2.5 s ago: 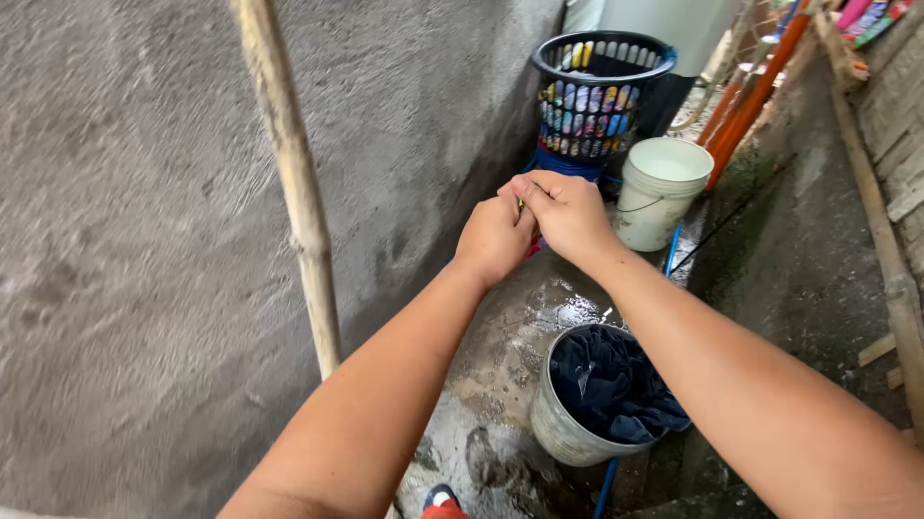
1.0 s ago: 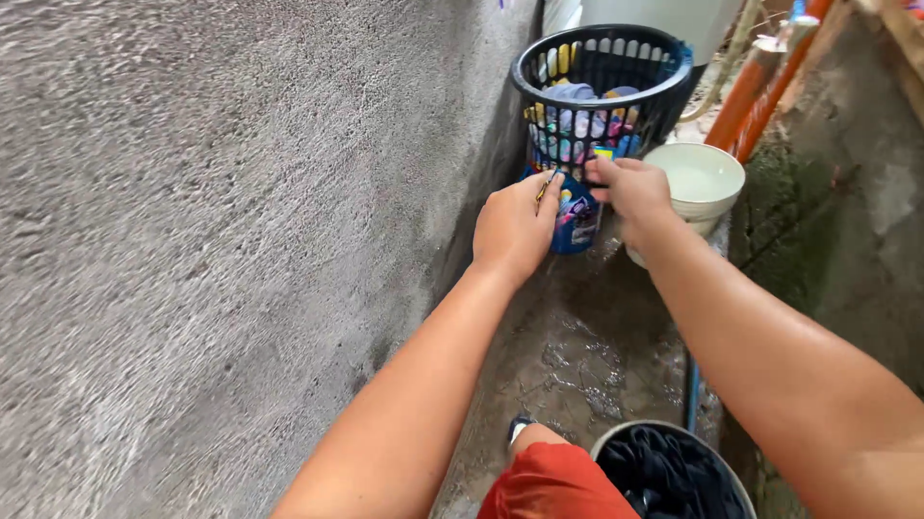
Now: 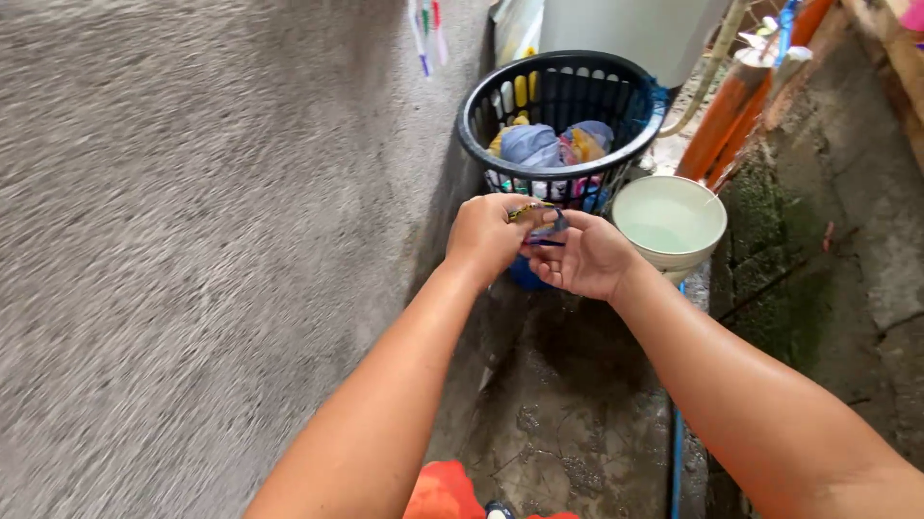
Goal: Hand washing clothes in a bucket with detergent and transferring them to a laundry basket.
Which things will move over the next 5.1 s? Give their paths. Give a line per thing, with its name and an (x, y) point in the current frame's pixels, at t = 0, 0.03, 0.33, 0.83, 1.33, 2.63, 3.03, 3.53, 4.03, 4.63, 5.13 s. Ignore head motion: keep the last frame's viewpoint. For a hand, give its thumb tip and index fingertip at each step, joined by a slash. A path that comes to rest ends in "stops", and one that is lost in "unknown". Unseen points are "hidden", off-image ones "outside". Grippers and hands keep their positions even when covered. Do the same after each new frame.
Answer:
small blue detergent sachet: (543, 226) (554, 218) (617, 146) (650, 108) (696, 110) (719, 144) (712, 146) (697, 140) (706, 130) (718, 125) (725, 121)
left hand: (552, 215)/(543, 208) (565, 207)/(555, 202) (633, 128)/(607, 100) (683, 106)/(632, 78) (713, 89)/(710, 110) (706, 161)/(706, 163) (702, 154)/(697, 160) (696, 139)/(692, 143) (708, 134)/(702, 137) (718, 127)/(714, 127) (720, 121)/(719, 127)
right hand: (560, 209)/(533, 231) (569, 206)/(541, 223) (632, 165)/(614, 162) (664, 132)/(655, 130) (717, 114)/(707, 118) (734, 122)/(732, 128) (730, 128)/(734, 133) (736, 133)/(733, 137) (712, 120)/(712, 126) (725, 115)/(725, 123) (724, 123)/(726, 128)

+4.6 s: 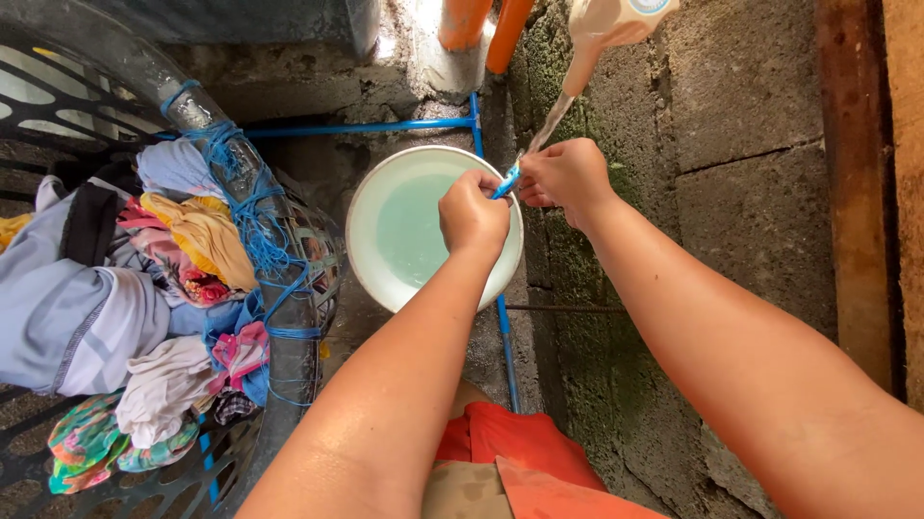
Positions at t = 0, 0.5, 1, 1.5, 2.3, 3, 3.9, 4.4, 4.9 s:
small blue detergent sachet: (507, 183) (522, 162) (515, 162) (503, 157) (493, 207) (494, 250) (504, 168) (503, 173) (494, 195)
left hand: (504, 198)/(497, 189) (510, 172)/(511, 174) (503, 178)/(501, 172) (507, 182)/(499, 177) (489, 204)/(478, 208) (469, 237)/(458, 242) (515, 182)/(504, 190) (476, 186)/(476, 187) (479, 188)/(476, 200)
right hand: (521, 155)/(522, 172) (520, 164)/(524, 176) (523, 178)/(532, 184) (500, 181)/(511, 195) (504, 189)/(505, 202) (498, 228)/(497, 243) (519, 175)/(527, 176) (539, 168)/(546, 173) (501, 178)/(512, 183)

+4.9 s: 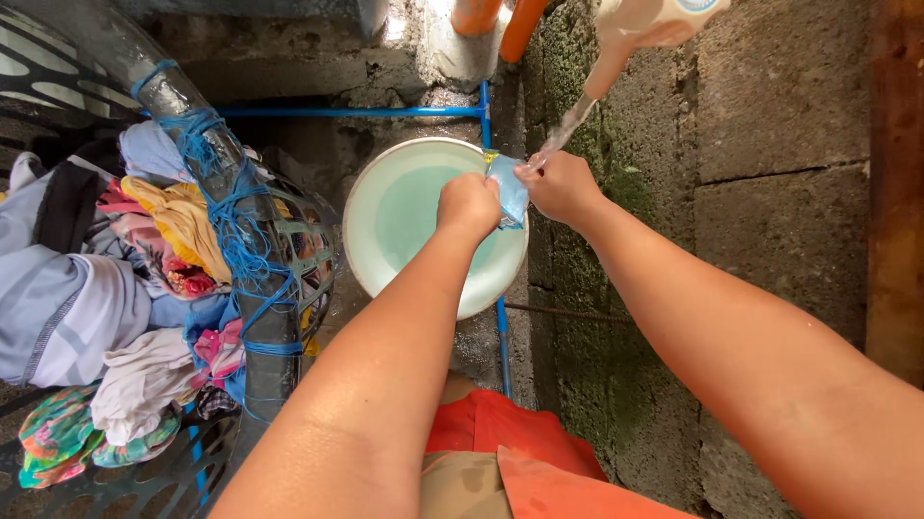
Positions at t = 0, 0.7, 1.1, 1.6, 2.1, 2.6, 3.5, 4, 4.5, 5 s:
small blue detergent sachet: (507, 189) (488, 232) (485, 214) (480, 174) (487, 170) (485, 165) (486, 167) (476, 169) (487, 232) (486, 217)
left hand: (491, 181)/(487, 193) (468, 205)/(471, 224) (474, 185)/(474, 199) (516, 197)/(498, 193) (610, 294)/(574, 273) (614, 312)/(558, 259) (609, 317)/(590, 225) (495, 214)/(487, 203) (449, 219)/(461, 237) (474, 183)/(457, 181)
right hand: (516, 171)/(528, 178) (495, 202)/(491, 219) (490, 189)/(486, 188) (495, 168)/(491, 162) (499, 154)/(493, 153) (500, 148)/(490, 147) (502, 148)/(493, 145) (495, 151)/(487, 148) (497, 199)/(497, 214) (492, 179)/(489, 185)

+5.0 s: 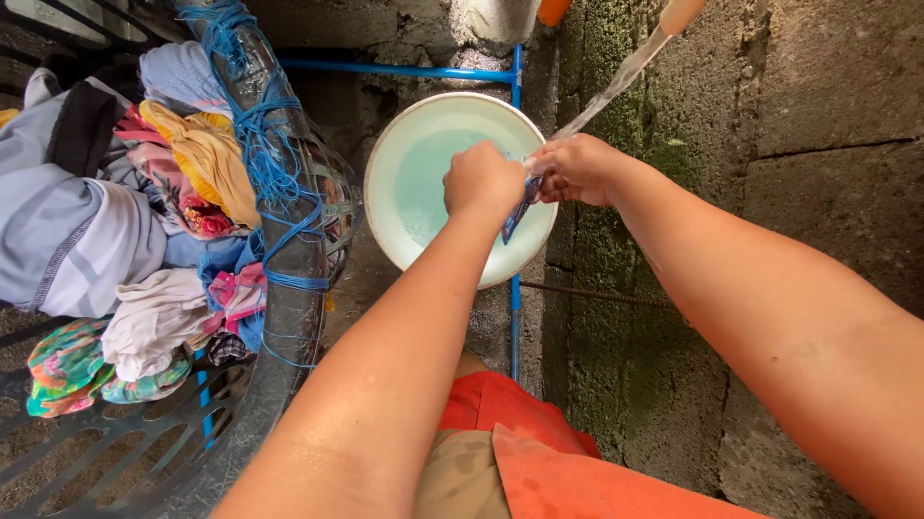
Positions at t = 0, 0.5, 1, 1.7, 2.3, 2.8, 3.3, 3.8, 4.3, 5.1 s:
small blue detergent sachet: (521, 202) (510, 174) (502, 170) (532, 141) (558, 169) (543, 155) (534, 148) (536, 147) (532, 212) (532, 149)
left hand: (515, 165)/(496, 162) (717, 398)/(686, 273) (778, 452)/(776, 324) (566, 189)/(568, 164) (546, 177)/(541, 170) (517, 174)/(510, 153) (512, 178)/(508, 163) (519, 171)/(519, 156) (524, 180)/(525, 187) (529, 174)/(512, 173)
right hand: (529, 163)/(526, 169) (532, 155)/(527, 158) (530, 156)/(521, 157) (546, 133)/(543, 136) (559, 159)/(565, 163) (544, 143)/(547, 147) (548, 138)/(549, 136) (546, 141)/(548, 138) (531, 175)/(528, 184) (550, 146)/(547, 134)

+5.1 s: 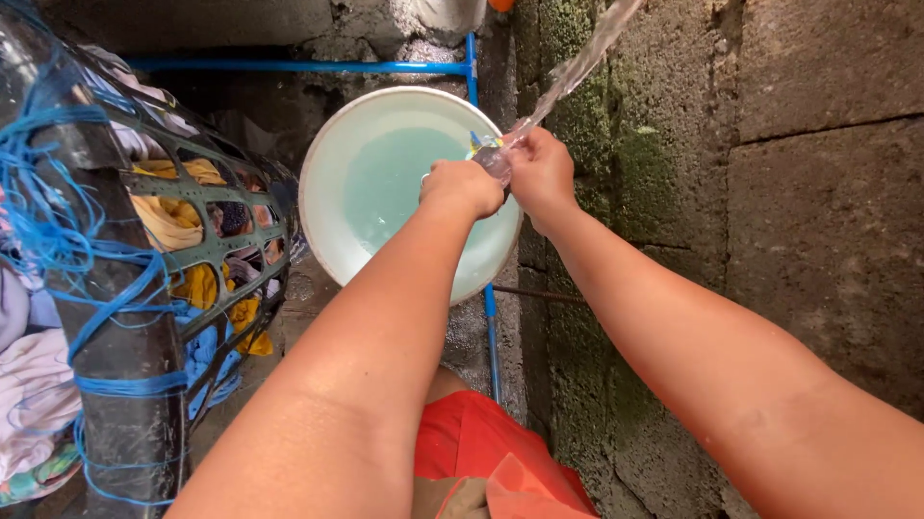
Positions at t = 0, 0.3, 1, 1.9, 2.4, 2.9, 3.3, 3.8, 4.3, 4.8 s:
small blue detergent sachet: (489, 159) (477, 145) (485, 153) (500, 162) (481, 167) (471, 183) (489, 194) (488, 186) (482, 174) (489, 219)
left hand: (488, 187)/(471, 186) (496, 166)/(485, 193) (460, 162)/(473, 116) (481, 149)/(480, 141) (468, 170)/(469, 167) (446, 186)/(446, 184) (462, 180)/(459, 174) (454, 179)/(458, 175) (454, 164)/(453, 167) (462, 207)/(459, 222)
right hand: (509, 153)/(506, 140) (501, 135)/(497, 128) (483, 139)/(491, 157) (500, 164)/(503, 168) (493, 170)/(510, 158) (477, 166)/(489, 168) (499, 182)/(505, 177) (487, 176)/(494, 173) (489, 167)/(492, 166) (493, 176)/(487, 181)

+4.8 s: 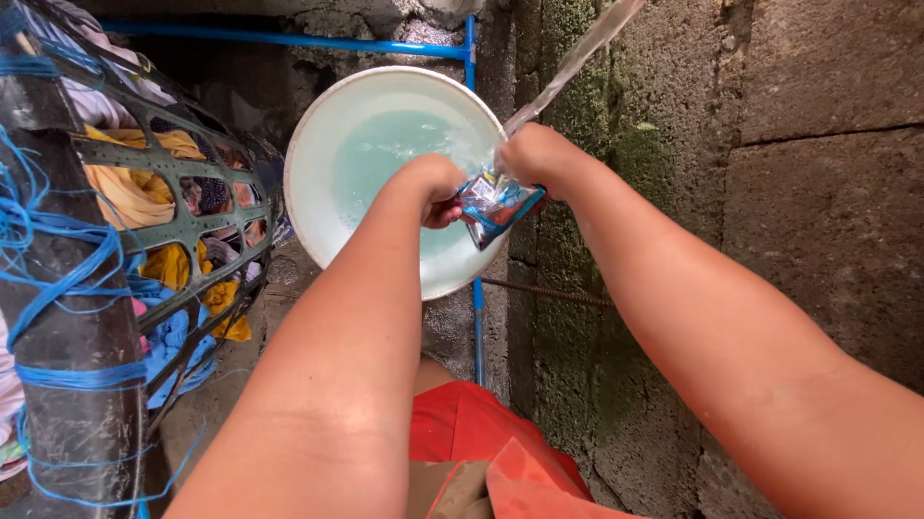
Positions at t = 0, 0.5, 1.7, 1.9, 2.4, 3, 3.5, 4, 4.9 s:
small blue detergent sachet: (495, 203) (484, 180) (473, 164) (476, 154) (494, 162) (493, 148) (499, 149) (498, 153) (486, 173)
left hand: (468, 190)/(464, 205) (454, 152)/(453, 149) (412, 142)/(407, 142) (462, 139)/(422, 131) (477, 125)/(455, 120) (471, 177)/(467, 168) (494, 173)/(490, 154) (491, 122)/(473, 132) (458, 179)/(450, 170)
right hand: (503, 158)/(496, 164) (491, 172)/(495, 155) (524, 138)/(525, 148) (506, 140)/(503, 130) (503, 133)/(496, 144) (498, 141)/(493, 129) (479, 116)/(493, 141) (504, 121)/(507, 131) (493, 169)/(486, 147)

